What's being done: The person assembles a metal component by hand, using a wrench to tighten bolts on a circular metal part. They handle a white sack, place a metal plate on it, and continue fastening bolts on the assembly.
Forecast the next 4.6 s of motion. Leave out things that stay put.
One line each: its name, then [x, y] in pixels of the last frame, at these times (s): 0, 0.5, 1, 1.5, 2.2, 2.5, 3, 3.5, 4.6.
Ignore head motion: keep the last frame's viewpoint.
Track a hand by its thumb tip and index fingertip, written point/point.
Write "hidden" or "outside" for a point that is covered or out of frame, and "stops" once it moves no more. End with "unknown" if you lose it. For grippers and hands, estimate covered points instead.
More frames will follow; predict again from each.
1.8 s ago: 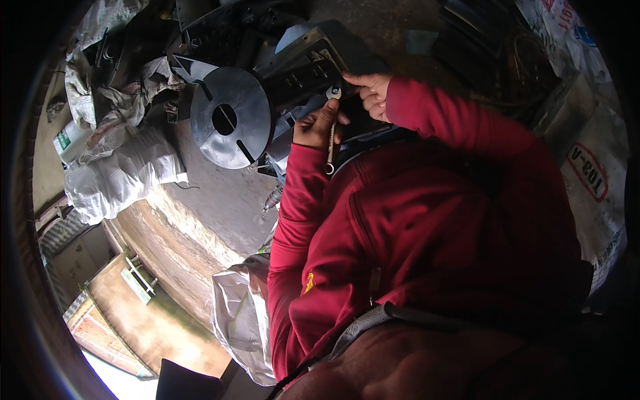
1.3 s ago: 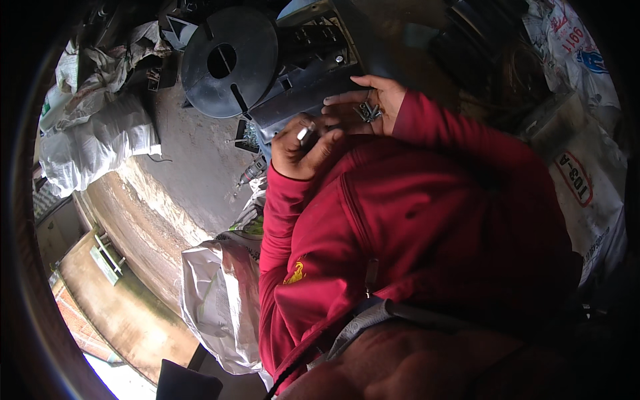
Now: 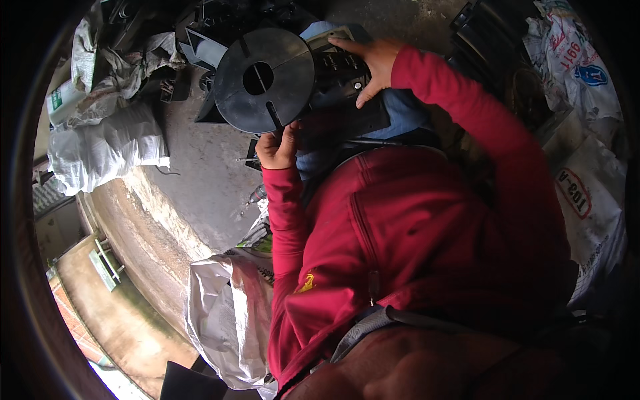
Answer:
left hand: [291, 125]/[291, 119] [297, 118]/[294, 112] [301, 112]/[292, 108] [302, 110]/[288, 106] [303, 109]/[295, 98] [300, 110]/[299, 112] [299, 108]/[301, 122] [297, 115]/[295, 110] [300, 146]/[288, 119]
right hand: [361, 101]/[330, 37] [356, 98]/[337, 45] [354, 101]/[340, 44] [354, 102]/[335, 45] [314, 109]/[311, 99] [313, 109]/[312, 99] [311, 111]/[311, 103] [309, 107]/[307, 99] [312, 100]/[312, 93]

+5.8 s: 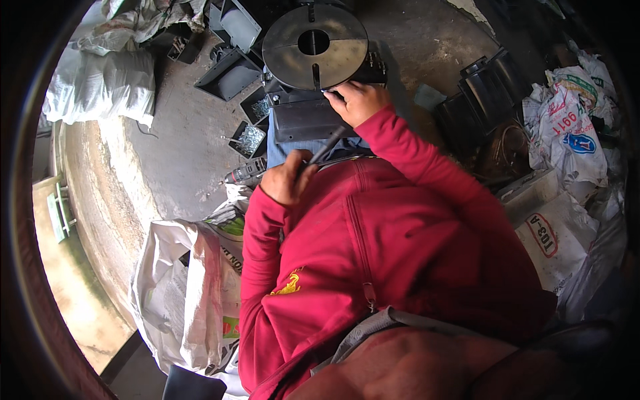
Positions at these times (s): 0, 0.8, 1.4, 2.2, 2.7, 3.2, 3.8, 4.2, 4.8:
dark metal rod tool: [322, 152] [303, 116] [296, 120] [302, 116] [308, 109] [313, 103] [287, 118] hidden hidden
left hand: [313, 171]/[306, 157] [305, 126]/[305, 102] [296, 130]/[288, 110] [301, 128]/[299, 103] [301, 130]/[303, 104] [297, 131]/[298, 105] [285, 128]/[280, 115] [279, 111]/[262, 68] [282, 116]/[272, 68]
right hand: [328, 93]/[333, 89] [326, 96]/[332, 90] [380, 109]/[377, 47] [369, 102]/[369, 48] [366, 101]/[366, 47] [368, 102]/[367, 48] [370, 104]/[364, 48] [376, 105]/[370, 53] [381, 103]/[371, 49]

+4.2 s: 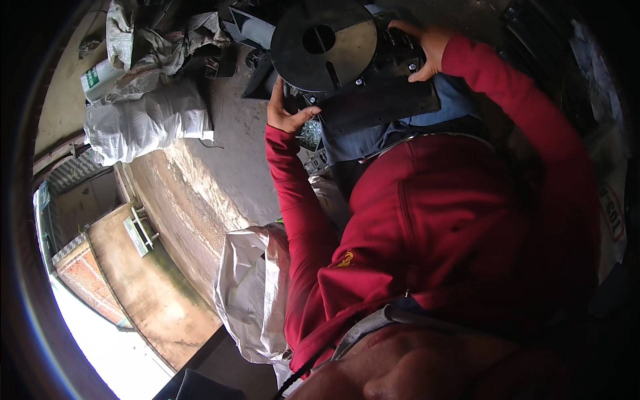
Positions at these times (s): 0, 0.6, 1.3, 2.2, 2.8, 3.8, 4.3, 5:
black metal assembly with slotted disc: [348, 64] [357, 69] [347, 65] [342, 65] [358, 69] [358, 50] [362, 59] [347, 59]
dark metal rod tool: hidden hidden [341, 107] [348, 97] hidden [363, 91] [323, 140] [408, 121]
left hand: [320, 110]/[290, 73] [328, 111]/[301, 69] [339, 123]/[334, 103] [344, 117]/[343, 94] [318, 29]/[316, 26] [345, 81]/[361, 78] [328, 128]/[347, 125] [415, 118]/[414, 98]
right hand: [417, 79]/[391, 25] [422, 75]/[391, 20] [411, 76]/[380, 21] [406, 77]/[373, 24] [404, 99]/[394, 100] [328, 1]/[342, 6] outside [414, 71]/[384, 98]

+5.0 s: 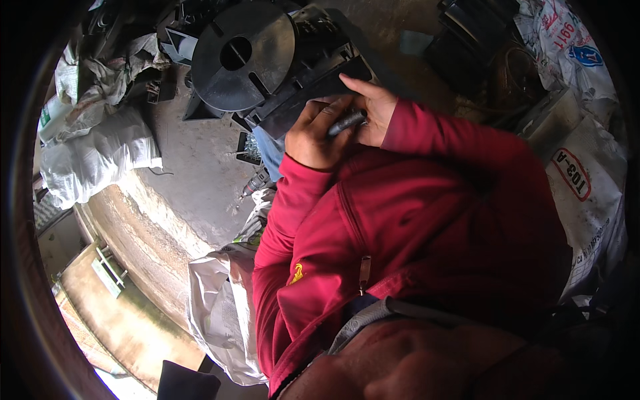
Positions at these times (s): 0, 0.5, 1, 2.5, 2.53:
dark metal rod tool: [343, 125] [343, 124] [331, 112] [305, 153] [295, 149]
left hand: [351, 121]/[347, 101] [349, 127]/[335, 109] [338, 124]/[327, 113] [306, 170]/[292, 150] [302, 168]/[288, 147]
right hand: [345, 73]/[318, 105] [329, 92]/[306, 113] [338, 91]/[320, 108] [298, 93]/[300, 86] [298, 92]/[300, 86]

